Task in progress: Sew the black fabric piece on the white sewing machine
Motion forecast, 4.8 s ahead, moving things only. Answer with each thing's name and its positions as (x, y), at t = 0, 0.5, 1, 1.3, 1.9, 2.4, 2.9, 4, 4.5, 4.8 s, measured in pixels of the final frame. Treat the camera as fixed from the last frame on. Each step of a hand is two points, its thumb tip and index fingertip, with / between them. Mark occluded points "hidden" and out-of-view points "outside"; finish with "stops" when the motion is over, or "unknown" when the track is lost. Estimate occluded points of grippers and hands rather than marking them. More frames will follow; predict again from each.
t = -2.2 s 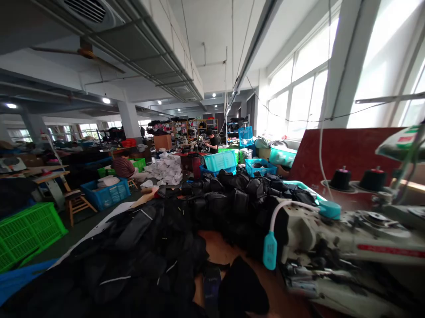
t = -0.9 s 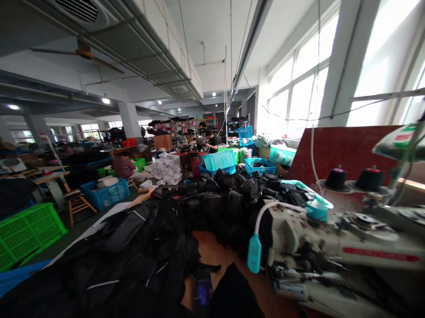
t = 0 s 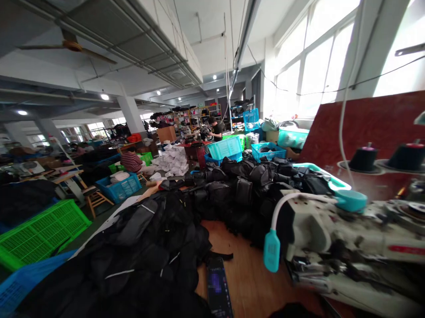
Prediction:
black fabric pouch piece with long strap: (292, 312) (244, 307) outside outside outside outside outside outside (296, 305) (299, 305)
left hand: (156, 289)/(168, 254) (228, 315)/(233, 294) outside outside outside outside outside (290, 302)/(292, 304) (292, 266)/(284, 259) (292, 262)/(282, 255)

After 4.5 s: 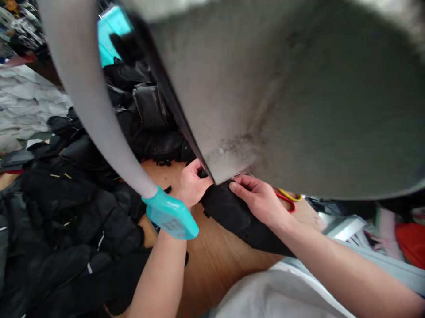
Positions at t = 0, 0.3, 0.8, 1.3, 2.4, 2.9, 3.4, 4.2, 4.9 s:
black fabric pouch piece with long strap: (229, 208) (231, 207) (238, 207) (247, 216) (233, 203) (234, 204) (229, 204) (226, 196) (209, 188)
left hand: (223, 173)/(215, 167) (222, 170)/(213, 165) (219, 208)/(225, 186) (219, 204)/(232, 194) (225, 188)/(225, 185) (223, 190)/(225, 183) (215, 193)/(220, 183) (217, 211)/(221, 189) (229, 198)/(234, 183)
right hand: (229, 183)/(230, 192) (228, 181)/(232, 193) (234, 193)/(238, 196) (237, 209)/(243, 205) (227, 194)/(233, 191) (232, 192)/(229, 192) (230, 191)/(229, 191) (230, 194)/(233, 195) (233, 193)/(232, 194)

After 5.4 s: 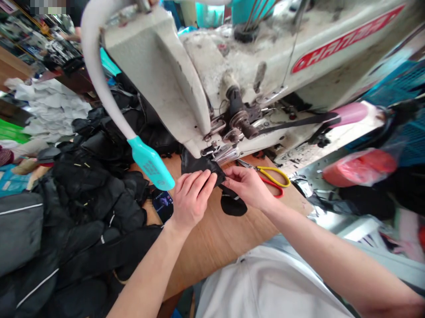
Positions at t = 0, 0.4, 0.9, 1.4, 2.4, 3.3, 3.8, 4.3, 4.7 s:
black fabric pouch piece with long strap: (209, 171) (213, 171) (211, 169) (217, 171) (216, 180) (207, 175) (206, 173) (207, 174) (190, 172)
left hand: (206, 187)/(217, 177) (212, 186)/(222, 176) (207, 181)/(218, 172) (207, 180)/(219, 172) (206, 174)/(216, 166) (200, 167)/(208, 163) (194, 168)/(204, 160) (201, 173)/(207, 165) (212, 177)/(215, 164)
right hand: (219, 181)/(221, 182) (221, 183)/(224, 184) (218, 181)/(220, 180) (221, 182)/(218, 179) (216, 176)/(215, 173) (210, 170)/(214, 171) (209, 168)/(215, 172) (209, 168)/(219, 174) (214, 174)/(215, 177)

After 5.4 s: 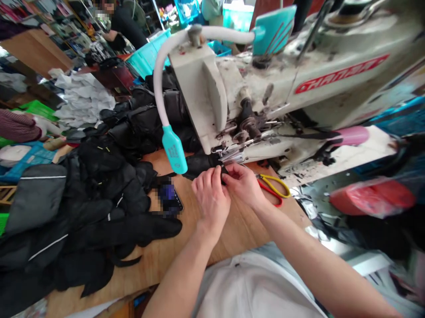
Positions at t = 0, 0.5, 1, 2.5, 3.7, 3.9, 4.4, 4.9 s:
left hand: (218, 184)/(219, 167) (223, 178)/(226, 174) (221, 178)/(223, 166) (217, 181)/(215, 164) (219, 179)/(221, 166) (217, 176)/(220, 163) (215, 175)/(220, 166) (215, 183)/(219, 165)
right hand: (221, 176)/(223, 177) (225, 178)/(225, 180) (218, 177)/(223, 176) (213, 170)/(218, 171) (222, 172)/(222, 173) (221, 168)/(221, 170) (219, 174)/(220, 175) (220, 169)/(221, 169)

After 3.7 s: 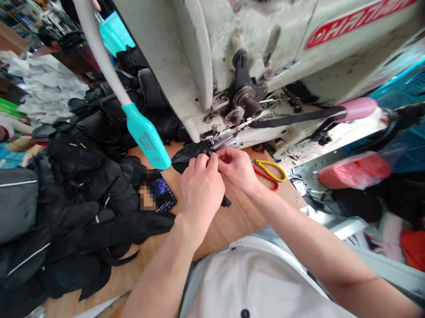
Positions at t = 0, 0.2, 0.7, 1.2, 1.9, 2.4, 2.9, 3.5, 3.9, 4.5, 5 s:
black fabric pouch piece with long strap: (191, 155) (190, 154) (197, 151) (191, 155) (187, 157) (191, 154) (197, 150) (204, 156) (207, 156) (204, 164) (199, 162)
left hand: (211, 169)/(213, 154) (209, 166)/(212, 151) (207, 165)/(212, 155) (208, 174)/(210, 153) (212, 174)/(212, 153) (212, 165)/(214, 156) (212, 164)/(216, 154) (211, 170)/(217, 162) (211, 168)/(218, 160) (201, 151)/(205, 149) (193, 148)/(205, 146)
right hand: (215, 161)/(215, 162) (213, 157)/(213, 158) (212, 164)/(213, 164) (213, 157)/(214, 158) (212, 155)/(214, 159) (218, 160)/(214, 162) (209, 167)/(211, 156) (220, 173)/(217, 169) (219, 171)/(217, 166) (213, 157)/(214, 160) (211, 157)/(214, 159)

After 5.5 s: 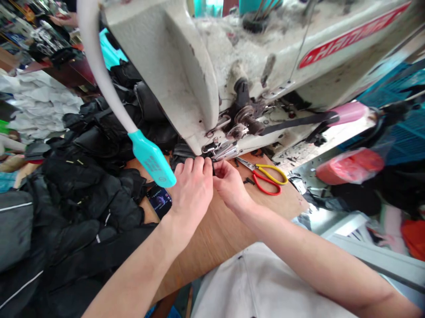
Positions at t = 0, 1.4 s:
black fabric pouch piece with long strap: (188, 157) (192, 165)
left hand: (205, 170)/(208, 159) (215, 179)/(216, 165)
right hand: (212, 180)/(212, 171) (215, 167)/(216, 167)

